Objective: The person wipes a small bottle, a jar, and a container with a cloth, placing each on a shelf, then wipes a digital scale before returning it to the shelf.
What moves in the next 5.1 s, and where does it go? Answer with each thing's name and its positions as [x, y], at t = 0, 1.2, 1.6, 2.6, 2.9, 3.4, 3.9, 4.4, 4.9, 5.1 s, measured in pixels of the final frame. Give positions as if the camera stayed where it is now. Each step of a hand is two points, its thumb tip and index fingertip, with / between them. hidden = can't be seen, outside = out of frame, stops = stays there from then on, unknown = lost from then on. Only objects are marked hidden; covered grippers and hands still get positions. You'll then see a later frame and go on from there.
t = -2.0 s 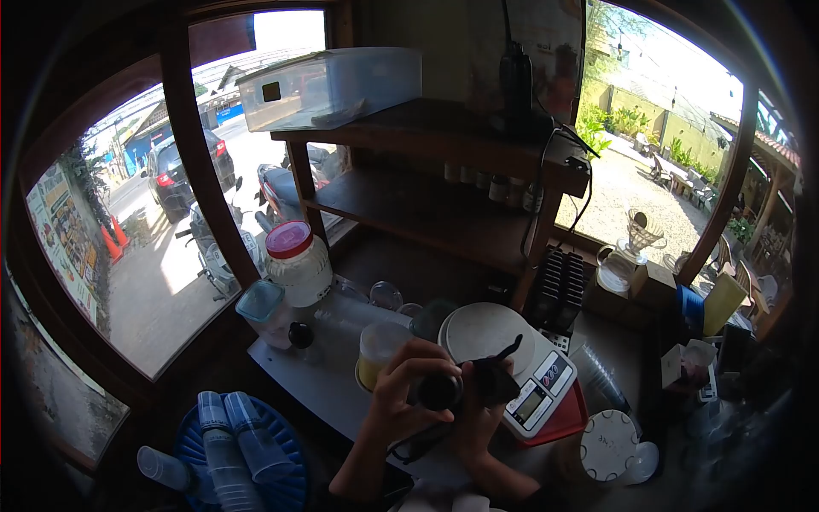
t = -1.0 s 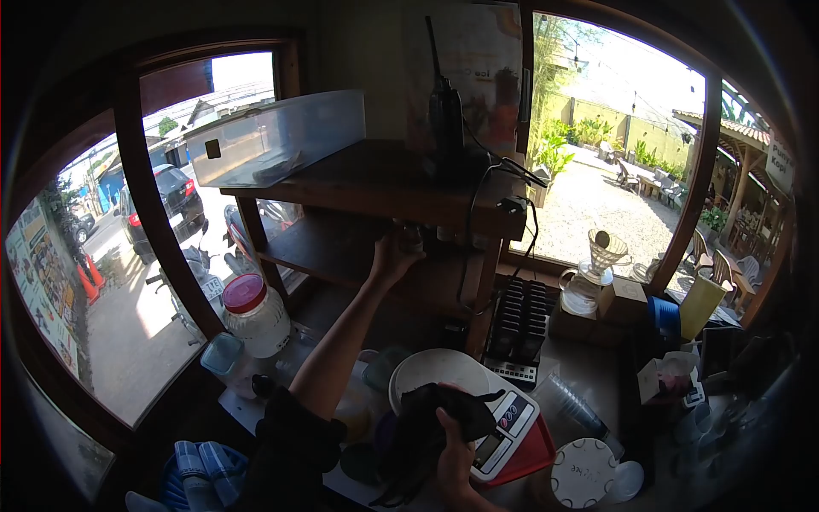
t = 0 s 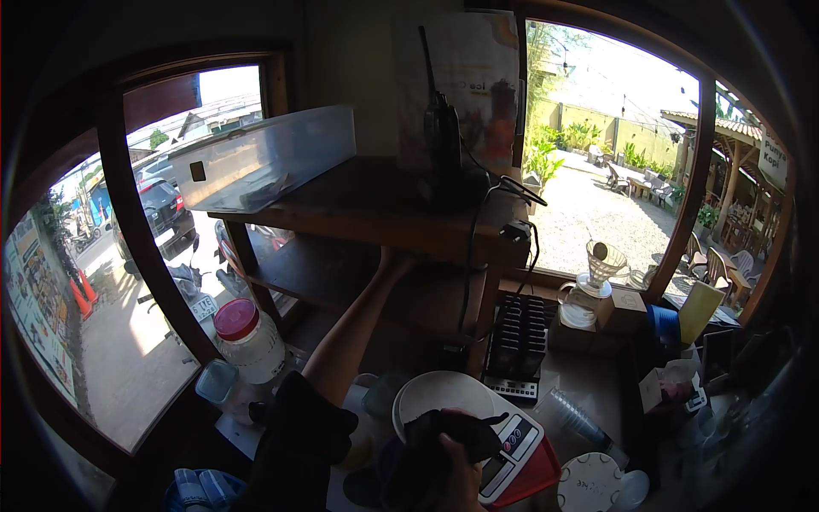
dark cleaning cloth: [438, 451] [385, 474] [380, 466] [388, 483] [368, 471] [396, 484] [328, 488] [381, 498] [382, 492] [389, 468]
clear bottle with black nozzle cap: [260, 413] [264, 420] [240, 428] [338, 460] [316, 461] [312, 506] [291, 473] [328, 482] [311, 486] [324, 507]
left hand: [430, 247]/[417, 222] [286, 421]/[255, 419] [259, 431]/[251, 420] [313, 475]/[339, 427] [333, 475]/[324, 435] outside/[297, 469] [292, 485]/[311, 450] [334, 509]/[329, 437] [332, 507]/[330, 462] outside/[332, 473]
right hand: [439, 439]/[445, 415] [398, 458]/[410, 439] [416, 451]/[413, 437] [351, 505]/[374, 446] [355, 496]/[352, 468] [375, 487]/[382, 448] [331, 510]/[310, 482] outside/[361, 461] [365, 500]/[360, 460] [376, 468]/[358, 449]

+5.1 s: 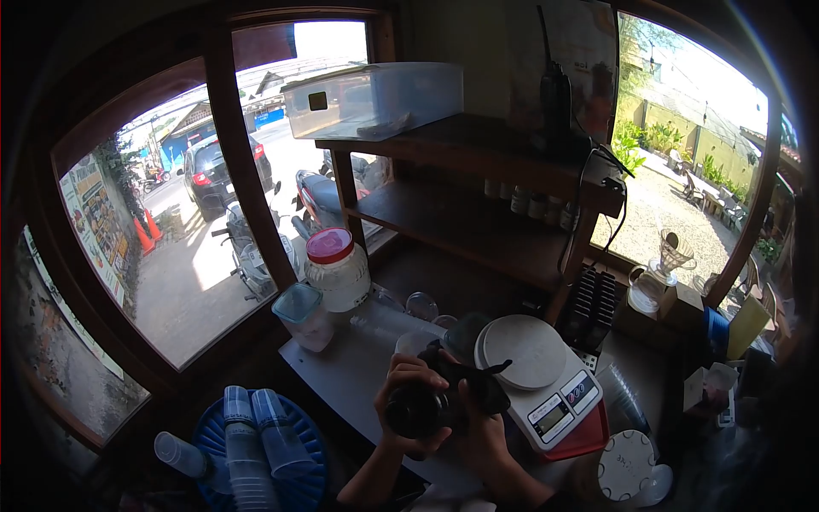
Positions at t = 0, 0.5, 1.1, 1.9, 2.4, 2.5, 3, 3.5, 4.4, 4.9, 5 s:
dark cleaning cloth: [476, 387] [498, 385] [490, 385] [439, 375] [439, 395] [440, 420] [451, 393] [494, 376] [501, 371] stops
clear bottle with black nozzle cap: [418, 408] [421, 391] [436, 394] [436, 418] [414, 386] [406, 384] [388, 380] [459, 276] hidden hidden hidden
left hand: [454, 428]/[429, 378] [396, 400]/[417, 358] [414, 400]/[443, 373] [443, 412]/[448, 381] [391, 364]/[428, 360] [373, 358]/[412, 354] [332, 377]/[375, 342] [483, 279]/[459, 253] [496, 198]/[486, 180] [496, 185]/[486, 174] [496, 186]/[486, 174]
right hand: [467, 383]/[448, 366] [499, 412]/[499, 366] [506, 381]/[505, 363] [437, 400]/[437, 371] [439, 418]/[438, 393] [441, 421]/[439, 405] [439, 422]/[457, 380] [489, 416]/[516, 388] [526, 384]/[520, 366] [518, 380]/[514, 365] [520, 379]/[514, 365]

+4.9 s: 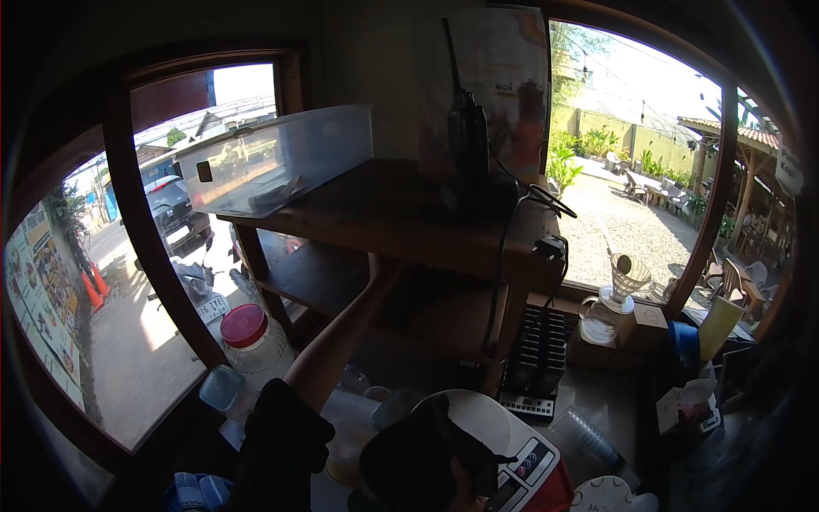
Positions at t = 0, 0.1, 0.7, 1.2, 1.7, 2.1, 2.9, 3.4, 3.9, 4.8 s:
dark cleaning cloth: [429, 458] [429, 458] [438, 464] [440, 471] [481, 485] [349, 500] [426, 489] [433, 509] [363, 492] [393, 489]
plastic jar with yellow contents: [346, 451] [346, 451] [346, 451] [343, 450] [335, 451] [315, 448] [380, 461] [342, 474] [356, 475] [365, 487]
left hand: [413, 241]/[400, 228] [414, 241]/[401, 228] [385, 286]/[385, 267] [353, 478]/[323, 427] [344, 477]/[298, 431] [285, 494]/[296, 436] [303, 483]/[341, 445] [285, 468]/[338, 452] [313, 479]/[328, 453] [300, 476]/[347, 451]
right hand: [452, 473]/[446, 455] [454, 471]/[447, 453] [447, 486]/[466, 463] [472, 491]/[491, 462] outside/[500, 472] outside outside/[391, 475] [481, 497]/[441, 480] outside/[354, 464] outside/[366, 460]

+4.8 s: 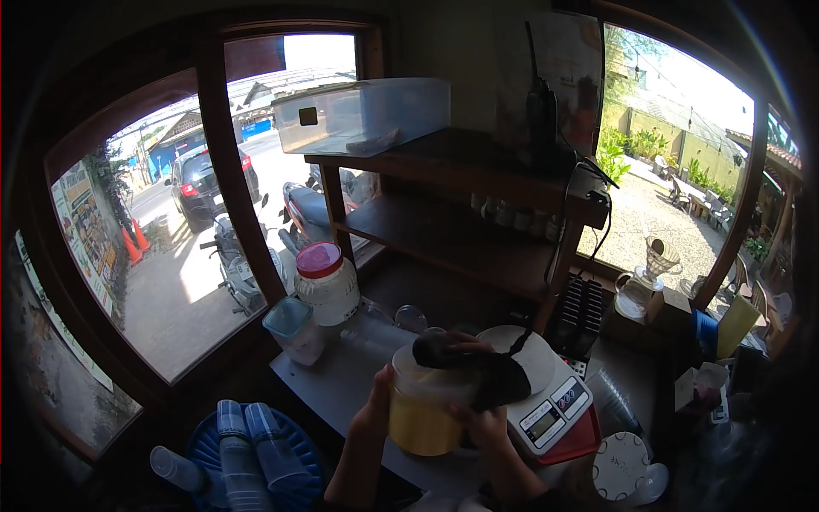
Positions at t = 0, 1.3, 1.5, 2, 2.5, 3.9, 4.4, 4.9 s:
dark cleaning cloth: [480, 369] [467, 354] [463, 380] [455, 378] [431, 386] [487, 364] stops
plastic jar with yellow contents: [429, 402] [409, 391] [395, 386] [396, 393] [392, 373] [493, 229] [521, 234] [526, 236]
left hand: [388, 369]/[423, 360] [375, 404]/[391, 335] [364, 430]/[355, 342] [327, 408]/[363, 332] [362, 369]/[385, 334] [513, 225]/[470, 194] [522, 258]/[495, 195] [535, 262]/[504, 199]
right hand: [444, 406]/[458, 344] [470, 364]/[456, 363] [455, 385]/[442, 383] [416, 418]/[418, 399] [423, 411]/[424, 382] [515, 359]/[491, 353] [510, 363]/[485, 357] [506, 361]/[481, 357]

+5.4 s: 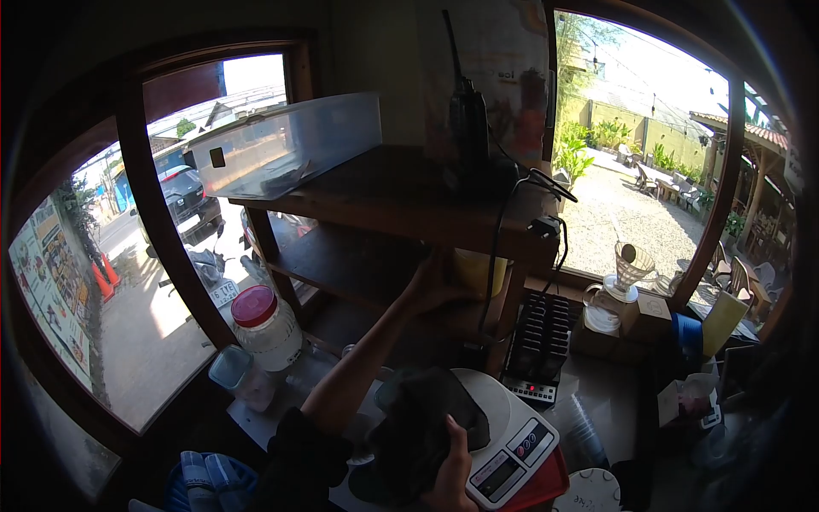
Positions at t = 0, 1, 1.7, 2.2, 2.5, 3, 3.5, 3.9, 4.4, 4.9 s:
dark cleaning cloth: [422, 429] [419, 435] [434, 472] [447, 471] [442, 472] [322, 494] [400, 431] [351, 476] [348, 479] [313, 471]
dark container with green lid: [366, 483] [366, 483] [366, 483] [370, 485] [361, 498] [297, 450] [374, 495] [355, 472] [326, 448] [284, 439]
left hand: [477, 300]/[453, 233] [453, 301]/[439, 257] [352, 467]/[338, 435] [381, 495]/[352, 470] outside/[349, 482] [274, 472]/[288, 434] outside/[349, 443] [368, 486]/[338, 437] [297, 462]/[318, 430] [274, 464]/[266, 423]

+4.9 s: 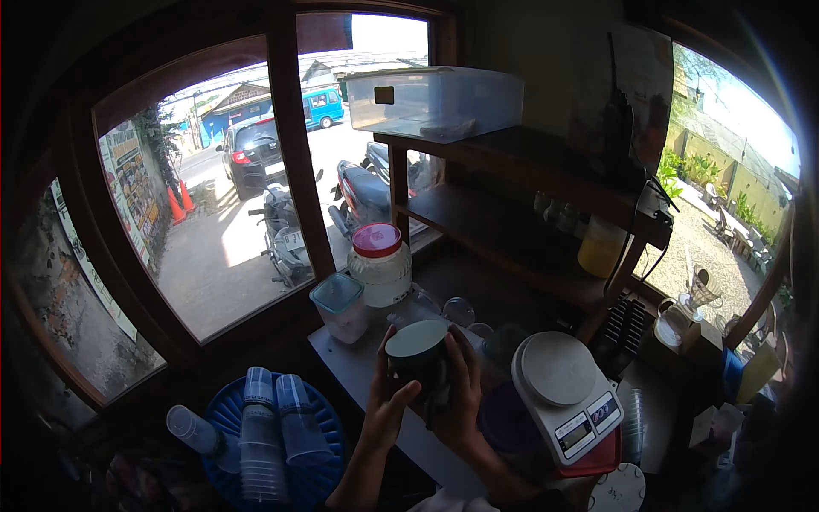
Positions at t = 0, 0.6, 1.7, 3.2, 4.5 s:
dark cleaning cloth: [442, 390] [457, 369] [428, 368] [433, 424] [482, 427]
dark container with green lid: [420, 355] [397, 391] [390, 404] [409, 369] [505, 365]
left hand: [413, 374]/[403, 339] [349, 374]/[393, 359] [419, 439]/[358, 382] [435, 388]/[371, 350] [473, 362]/[475, 322]
right hand: [409, 390]/[445, 339] [444, 359]/[454, 325] [430, 373]/[423, 386] [452, 381]/[429, 383] [471, 405]/[541, 346]

